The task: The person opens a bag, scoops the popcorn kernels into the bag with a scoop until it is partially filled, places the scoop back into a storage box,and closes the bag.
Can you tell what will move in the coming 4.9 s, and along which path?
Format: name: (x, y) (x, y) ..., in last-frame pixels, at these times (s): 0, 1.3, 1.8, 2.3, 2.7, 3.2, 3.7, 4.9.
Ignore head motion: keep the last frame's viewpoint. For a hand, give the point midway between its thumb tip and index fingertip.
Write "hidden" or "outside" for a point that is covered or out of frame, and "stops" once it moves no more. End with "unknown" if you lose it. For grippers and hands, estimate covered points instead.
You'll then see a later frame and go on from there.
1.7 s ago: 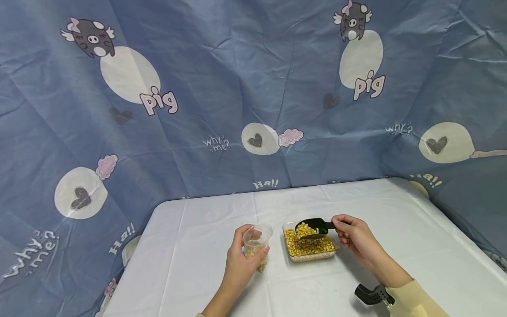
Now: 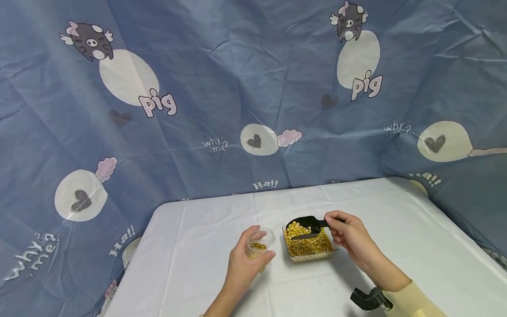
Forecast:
black plastic scoop: (308, 227) (284, 228) (280, 231) (275, 231) stops
right hand: (319, 219) (296, 219) (290, 220) (284, 222) (281, 221) (277, 222) (270, 226) (277, 220)

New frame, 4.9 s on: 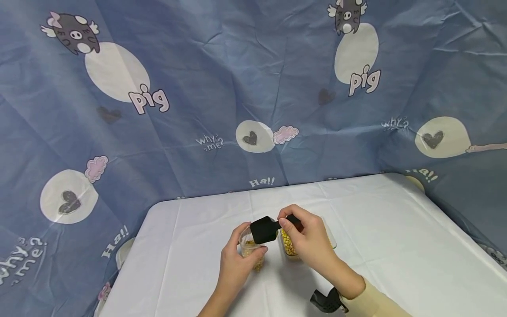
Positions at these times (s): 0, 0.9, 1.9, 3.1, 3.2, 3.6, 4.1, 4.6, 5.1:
black plastic scoop: (269, 228) (294, 206) (299, 222) (308, 229) (309, 229) (316, 228) (325, 222) (323, 224) (325, 228)
right hand: (274, 220) (302, 199) (299, 213) (308, 221) (310, 220) (317, 217) (323, 213) (324, 218) (321, 217)

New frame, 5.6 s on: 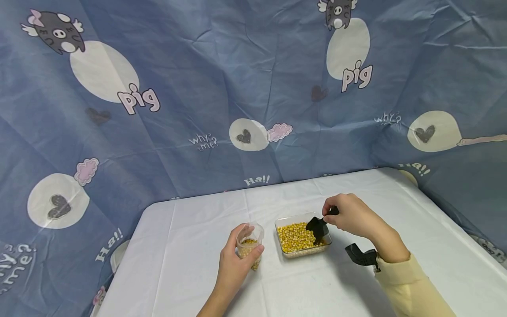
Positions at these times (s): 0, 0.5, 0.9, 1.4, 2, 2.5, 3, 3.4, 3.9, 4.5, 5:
black plastic scoop: (320, 226) (319, 226) (318, 226) (315, 229) (312, 229) (311, 224) (310, 219) (306, 218) (293, 219) (278, 223) (271, 227)
right hand: (319, 218) (320, 220) (321, 219) (320, 223) (318, 223) (321, 218) (321, 213) (316, 212) (305, 213) (291, 216) (285, 218)

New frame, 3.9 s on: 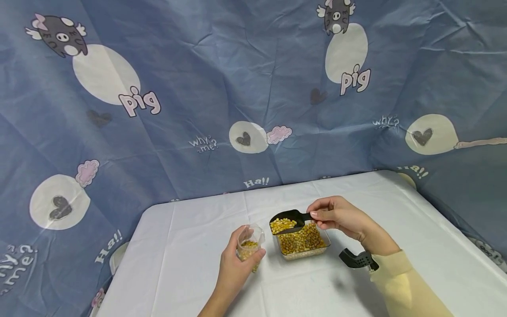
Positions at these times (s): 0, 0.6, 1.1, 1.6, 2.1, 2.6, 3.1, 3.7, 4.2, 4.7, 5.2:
black plastic scoop: (292, 221) (277, 224) (271, 229) (268, 228) (265, 230) (265, 230) (265, 231) (264, 231) (267, 227) (276, 220) (296, 214)
right hand: (304, 215) (291, 218) (284, 220) (279, 219) (274, 222) (270, 224) (269, 226) (269, 226) (271, 223) (283, 213) (303, 207)

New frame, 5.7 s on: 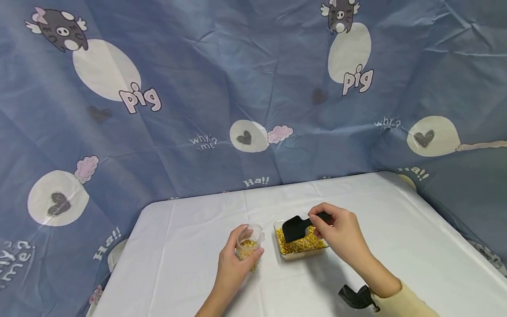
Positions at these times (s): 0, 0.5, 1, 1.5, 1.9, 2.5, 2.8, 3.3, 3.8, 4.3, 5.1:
black plastic scoop: (299, 227) (294, 236) (301, 236) (310, 234) (318, 230) (321, 228) (319, 230) (317, 230) (313, 232) (312, 235) (310, 235)
right hand: (304, 218) (298, 227) (306, 227) (316, 225) (322, 221) (321, 220) (319, 220) (318, 220) (317, 224) (315, 228) (313, 233)

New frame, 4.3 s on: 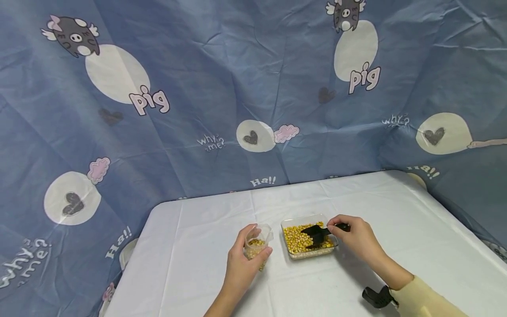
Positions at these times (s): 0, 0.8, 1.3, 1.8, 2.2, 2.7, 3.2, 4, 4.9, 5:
black plastic scoop: (319, 234) (318, 234) (316, 233) (313, 232) (312, 231) (313, 226) (307, 225) (291, 225) (278, 228) (278, 228)
right hand: (323, 227) (320, 232) (316, 230) (316, 230) (317, 229) (318, 225) (313, 224) (298, 223) (286, 226) (285, 226)

